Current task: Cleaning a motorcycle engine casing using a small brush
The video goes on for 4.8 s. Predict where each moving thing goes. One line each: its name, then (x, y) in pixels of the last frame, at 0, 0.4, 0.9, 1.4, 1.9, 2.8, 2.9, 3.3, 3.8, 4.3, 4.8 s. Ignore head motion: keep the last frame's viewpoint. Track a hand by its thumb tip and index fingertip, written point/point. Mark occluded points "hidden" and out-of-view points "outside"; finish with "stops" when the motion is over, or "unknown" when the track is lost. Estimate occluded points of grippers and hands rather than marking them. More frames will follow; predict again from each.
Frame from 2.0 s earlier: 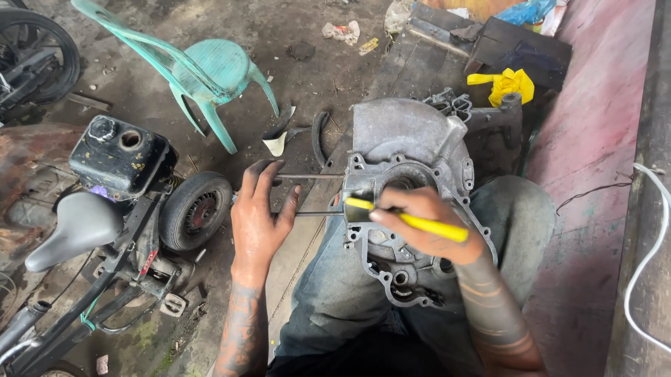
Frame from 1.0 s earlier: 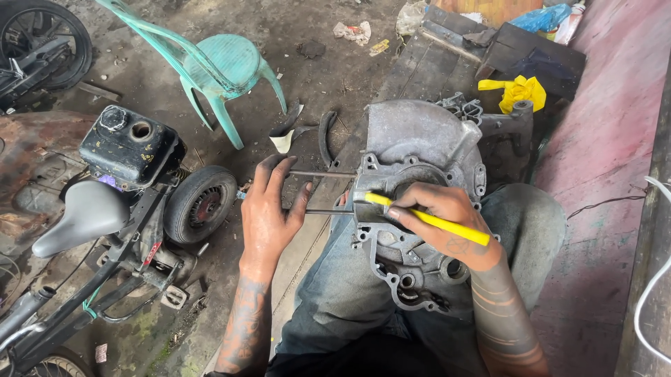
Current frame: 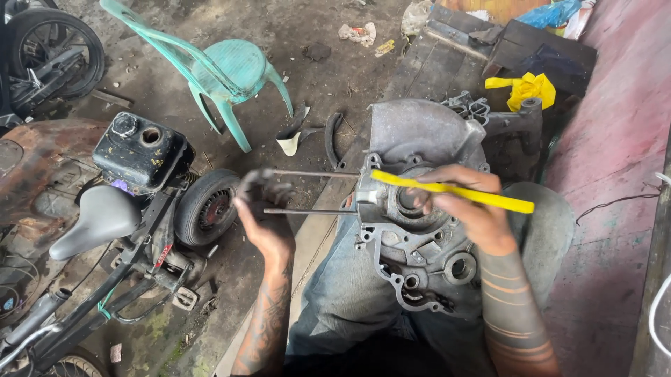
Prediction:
yellow-handled small brush: (452, 191) (450, 199) (443, 187) (425, 192) (395, 199) (419, 194) (398, 203) (444, 181) (400, 204) (415, 193) (438, 180)
left hand: (243, 196)/(252, 172) (350, 200)/(353, 188) (355, 201)/(353, 186) (328, 216)/(314, 164) (251, 174)/(273, 174) (263, 171)/(279, 181) stops
right hand: (433, 199)/(418, 182) (442, 205)/(451, 191) (459, 196)/(448, 183) (443, 191)/(435, 184) (413, 195)/(405, 191) (434, 193)/(428, 190) (417, 202)/(411, 199) (445, 182)/(440, 182) (415, 197)/(410, 196) (433, 189)/(430, 191) (451, 175)/(448, 178)

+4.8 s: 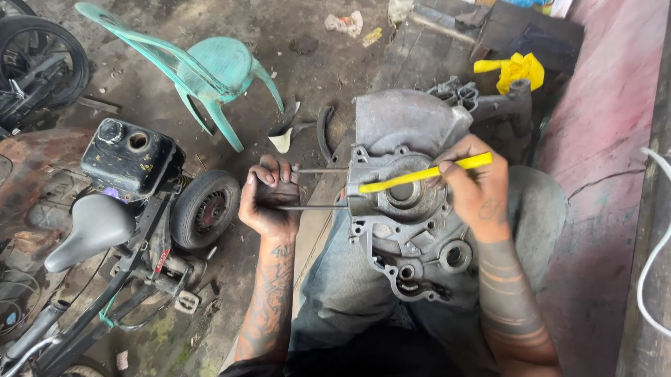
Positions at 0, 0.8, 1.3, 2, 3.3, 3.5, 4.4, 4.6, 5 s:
yellow-handled small brush: (426, 174) (377, 197) (399, 185) (364, 204) (408, 184) (396, 190) (428, 182) (432, 185) (436, 207)
right hand: (437, 169)/(436, 172) (395, 192)/(395, 188) (416, 172)/(414, 178) (380, 204)/(382, 198) (423, 181)/(429, 177) (411, 186)/(417, 183) (446, 176)/(450, 176) (451, 175)/(455, 174) (438, 221)/(460, 218)

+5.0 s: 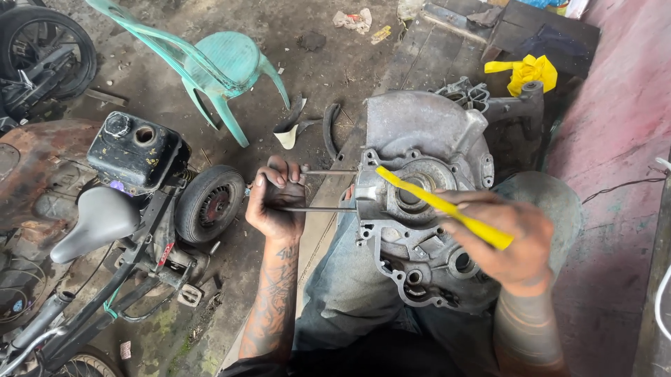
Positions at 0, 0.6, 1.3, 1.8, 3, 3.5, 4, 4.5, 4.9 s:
yellow-handled small brush: (445, 206) (424, 219) (464, 234) (523, 221) (537, 229) (552, 241) (582, 250) (574, 278) (581, 286)
grey metal engine casing with two long studs: (425, 197) (426, 197) (419, 195) (424, 201) (396, 186) (425, 208) (455, 227) (448, 236) (449, 241)
left hand: (258, 178)/(275, 187) (259, 178)/(276, 187) (255, 181)/(272, 190) (277, 189)/(287, 186) (310, 277)/(302, 281) (302, 350)/(346, 354) outside outside outside
right hand: (446, 221)/(469, 217) (430, 235)/(445, 228) (465, 250)/(484, 242) (533, 228)/(541, 220) (570, 234)/(567, 225) (590, 242)/(584, 228) (610, 257)/(609, 245) (630, 277)/(642, 272) (607, 291)/(656, 285)

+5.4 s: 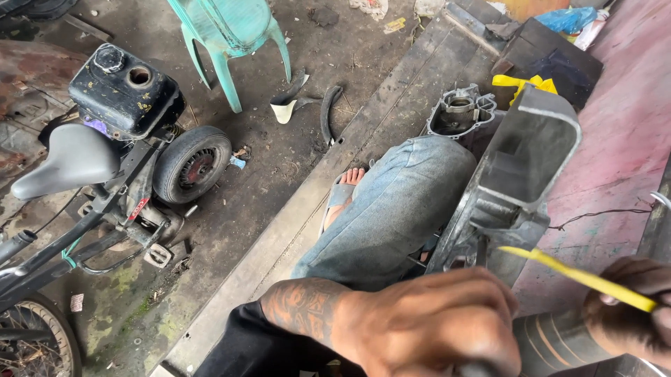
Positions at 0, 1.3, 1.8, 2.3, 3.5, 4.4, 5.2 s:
yellow-handled small brush: (578, 275) (457, 206) (438, 186) (442, 191) (446, 197) (450, 187) (447, 200)
grey metal engine casing with two long studs: (500, 215) (445, 189) (439, 186) (434, 190) (430, 190) stops
left hand: (499, 367)/(492, 374) (308, 169)/(284, 124) (377, 175)/(373, 139) (380, 193)/(372, 153) (370, 185)/(365, 152) stops
right hand: (657, 321)/(647, 318) (481, 215)/(478, 207) (466, 191)/(449, 183) (464, 198)/(456, 192) (470, 194)/(460, 188) (468, 193)/(459, 185) (472, 197)/(462, 191)

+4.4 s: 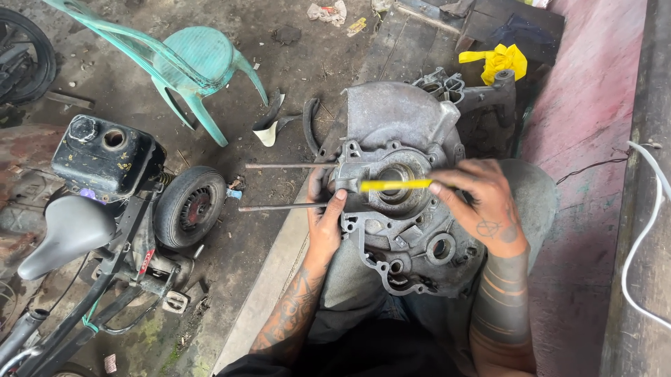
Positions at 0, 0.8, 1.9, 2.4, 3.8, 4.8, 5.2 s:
yellow-handled small brush: (413, 184) (414, 197) (407, 199) (418, 186) (416, 187) (428, 172) (426, 181)
left hand: (339, 194)/(329, 164) (339, 195)/(328, 166) (333, 191)/(324, 162) (330, 191)/(318, 159) (331, 187)/(320, 156) (305, 138)/(287, 82) (397, 101)/(394, 69)
right hand: (432, 187)/(420, 180) (436, 189)/(426, 185) (435, 200)/(429, 196) (443, 187)/(435, 184) (440, 183)/(435, 181) (443, 184)/(449, 172) (442, 186)/(449, 177)

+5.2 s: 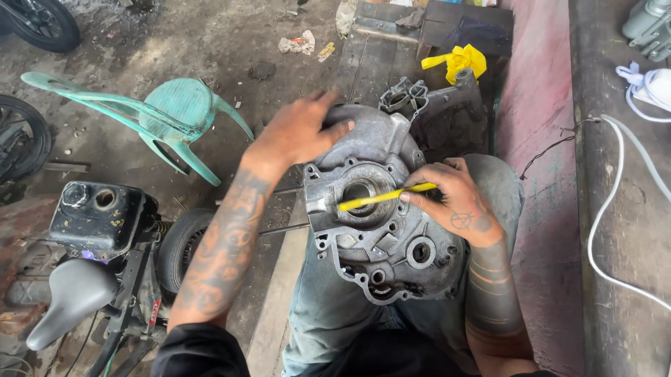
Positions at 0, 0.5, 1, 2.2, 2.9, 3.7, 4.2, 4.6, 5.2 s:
yellow-handled small brush: (388, 196) (394, 184) (383, 179) (386, 186) (386, 187) (397, 183) (368, 210) (392, 196) (408, 210)
left hand: (345, 128)/(339, 99) (354, 122)/(345, 103) (380, 109)/(356, 104) (383, 112)/(354, 110) stops
right hand: (403, 198)/(408, 189) (406, 190)/(414, 187) (397, 188)/(403, 179) (400, 188)/(406, 181) (400, 189)/(407, 184) (403, 196)/(409, 187) (391, 205)/(394, 203) (404, 199)/(405, 199) (422, 212)/(428, 211)

